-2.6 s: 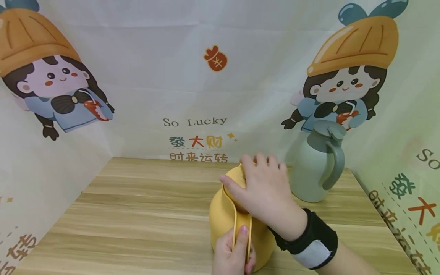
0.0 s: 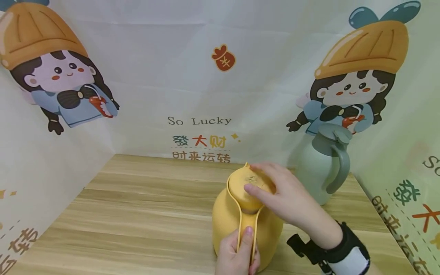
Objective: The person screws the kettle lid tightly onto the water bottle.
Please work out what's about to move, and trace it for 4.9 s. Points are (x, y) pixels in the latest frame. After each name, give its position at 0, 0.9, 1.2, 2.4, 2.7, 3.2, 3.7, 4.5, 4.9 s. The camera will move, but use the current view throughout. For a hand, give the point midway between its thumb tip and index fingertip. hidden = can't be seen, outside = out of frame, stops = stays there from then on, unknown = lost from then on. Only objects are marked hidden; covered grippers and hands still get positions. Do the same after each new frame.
right hand: (239, 171) (238, 176) (238, 175) (237, 174) (252, 185) (248, 189) (243, 190) (240, 189) (260, 185)

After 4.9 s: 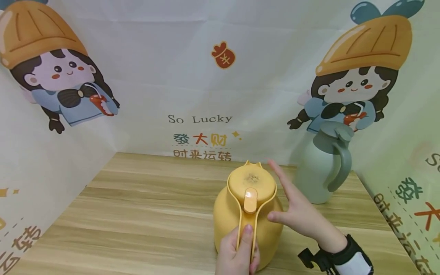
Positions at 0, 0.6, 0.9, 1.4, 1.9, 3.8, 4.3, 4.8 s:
yellow thermos kettle: (247, 219) (248, 219) (247, 220) (259, 220) (303, 218) (356, 222) stops
yellow kettle lid: (251, 183) (251, 183) (251, 183) (262, 183) (314, 180) (378, 185) stops
left hand: (247, 230) (247, 230) (249, 231) (265, 229) (322, 231) (393, 231) (394, 231) (398, 242)
right hand: (260, 184) (263, 207) (259, 209) (271, 207) (312, 207) unknown

